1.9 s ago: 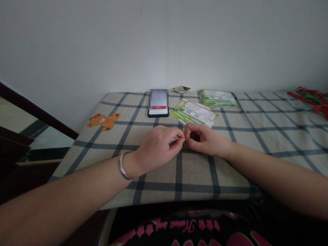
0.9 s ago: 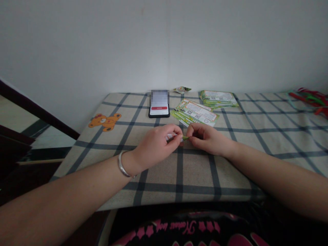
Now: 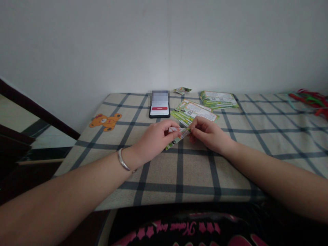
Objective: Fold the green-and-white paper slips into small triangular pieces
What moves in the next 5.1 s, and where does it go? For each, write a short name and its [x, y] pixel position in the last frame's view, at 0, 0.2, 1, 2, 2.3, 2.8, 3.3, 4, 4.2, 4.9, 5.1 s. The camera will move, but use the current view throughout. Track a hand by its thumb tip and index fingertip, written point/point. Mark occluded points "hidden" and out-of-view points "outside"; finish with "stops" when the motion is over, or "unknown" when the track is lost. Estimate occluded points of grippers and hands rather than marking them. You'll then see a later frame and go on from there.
small folded green-and-white paper slip: [178, 136] [181, 132] [181, 131] [184, 128] [183, 130] [182, 132] [180, 134] [182, 132] [184, 132] [180, 132] [180, 133]
left hand: [180, 133]/[180, 132] [179, 130]/[182, 126] [177, 129]/[175, 122] [181, 137]/[183, 121] [180, 138]/[183, 121] [178, 137]/[183, 123] [177, 137]/[182, 126] [179, 139]/[181, 127] [181, 141]/[179, 129] [179, 140]/[182, 126] [179, 138]/[183, 129]
right hand: [188, 131]/[193, 132] [191, 125]/[197, 127] [187, 134]/[184, 123] [187, 134]/[182, 122] [189, 134]/[183, 124] [191, 134]/[182, 126] [191, 134]/[181, 129] [189, 132]/[185, 126] [190, 131]/[187, 128] [188, 134]/[185, 134] [185, 137]/[184, 138]

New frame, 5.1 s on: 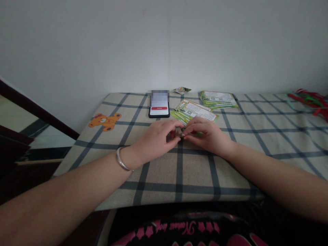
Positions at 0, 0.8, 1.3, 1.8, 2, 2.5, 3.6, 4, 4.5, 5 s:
small folded green-and-white paper slip: [180, 133] [183, 135] [182, 127] [181, 128] [182, 128] [182, 133] [180, 141] stops
left hand: [178, 138]/[183, 129] [179, 137]/[177, 132] [182, 137]/[177, 124] [181, 136]/[182, 121] [181, 137]/[182, 121] [179, 138]/[182, 124] [174, 139]/[175, 139] [174, 140]/[175, 140] [172, 140]/[172, 141] [170, 140]/[172, 141]
right hand: [185, 137]/[184, 138] [186, 134]/[187, 135] [188, 133]/[189, 133] [187, 134]/[190, 136] [188, 133]/[189, 135] [189, 139]/[188, 137] [190, 139]/[180, 135] [189, 141]/[179, 137] [189, 143]/[181, 142] [191, 143]/[181, 142]

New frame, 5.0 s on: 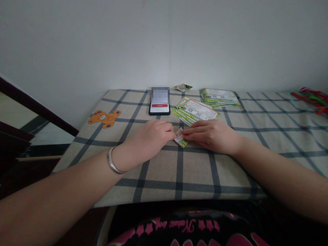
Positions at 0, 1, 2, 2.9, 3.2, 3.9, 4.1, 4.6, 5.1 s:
left hand: [171, 137]/[173, 139] [173, 145]/[176, 138] [169, 139]/[175, 140] [170, 142]/[176, 138] [171, 143]/[176, 142] [170, 142]/[175, 140] [171, 144]/[173, 141] [176, 148]/[180, 139] [176, 143]/[181, 139]
right hand: [192, 141]/[182, 140] [190, 142]/[182, 139] [190, 143]/[184, 139] [189, 140]/[182, 137] [191, 142]/[180, 139] [190, 142]/[183, 137] [190, 141]/[189, 141] [193, 141]/[191, 141] [190, 141]/[188, 138]

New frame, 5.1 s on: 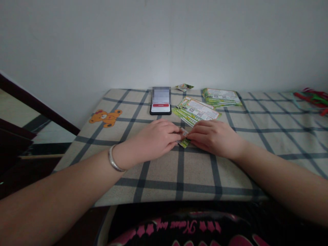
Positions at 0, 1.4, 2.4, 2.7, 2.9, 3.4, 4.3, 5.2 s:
left hand: [177, 143]/[181, 139] [177, 136]/[172, 138] [175, 134]/[171, 137] [175, 135]/[171, 136] [174, 134]/[170, 137] [175, 133]/[171, 137] [180, 138]/[183, 131] [180, 139]/[183, 130]
right hand: [191, 141]/[189, 138] [189, 140]/[187, 139] [190, 138]/[192, 138] [192, 136]/[196, 138] [192, 135]/[195, 137] [190, 135]/[191, 135] [189, 136]/[189, 137] [189, 141]/[186, 139]

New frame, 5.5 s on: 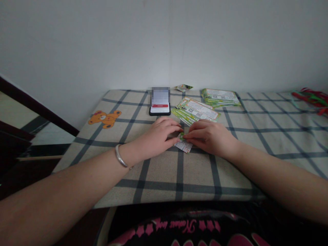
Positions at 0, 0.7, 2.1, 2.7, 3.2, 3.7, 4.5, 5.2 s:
left hand: [180, 140]/[183, 132] [179, 141]/[180, 142] [172, 147]/[179, 143] [176, 146]/[179, 142] [177, 145]/[183, 138] [174, 146]/[181, 143] [172, 149]/[178, 146] [178, 146]/[179, 139]
right hand: [188, 141]/[185, 141] [188, 141]/[185, 141] [190, 143]/[185, 144] [192, 140]/[191, 141] [191, 138]/[191, 139] [192, 139]/[188, 141] [196, 138]/[191, 141] [200, 136]/[194, 139]

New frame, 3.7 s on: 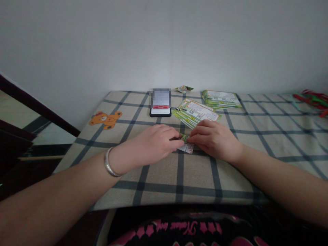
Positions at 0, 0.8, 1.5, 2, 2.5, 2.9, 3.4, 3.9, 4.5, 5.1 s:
small folded green-and-white paper slip: [186, 144] [185, 143] [186, 143] [183, 141] [183, 139] [186, 139] [184, 142] [182, 144] [183, 142] [182, 138]
left hand: [174, 148]/[181, 145] [173, 151]/[179, 148] [179, 148]/[180, 141] [178, 146]/[181, 133] [178, 136]/[178, 133] [178, 137]/[180, 138] [176, 142]/[180, 143] [179, 150]/[180, 141] [177, 144]/[172, 144] [174, 142]/[169, 146]
right hand: [193, 141]/[189, 143] [196, 140]/[192, 143] [200, 138]/[195, 141] [196, 137]/[191, 137] [190, 141]/[189, 136] [193, 143]/[188, 142] [192, 148]/[186, 144] [191, 148]/[189, 146] [193, 145]/[189, 145] [194, 141]/[192, 144]

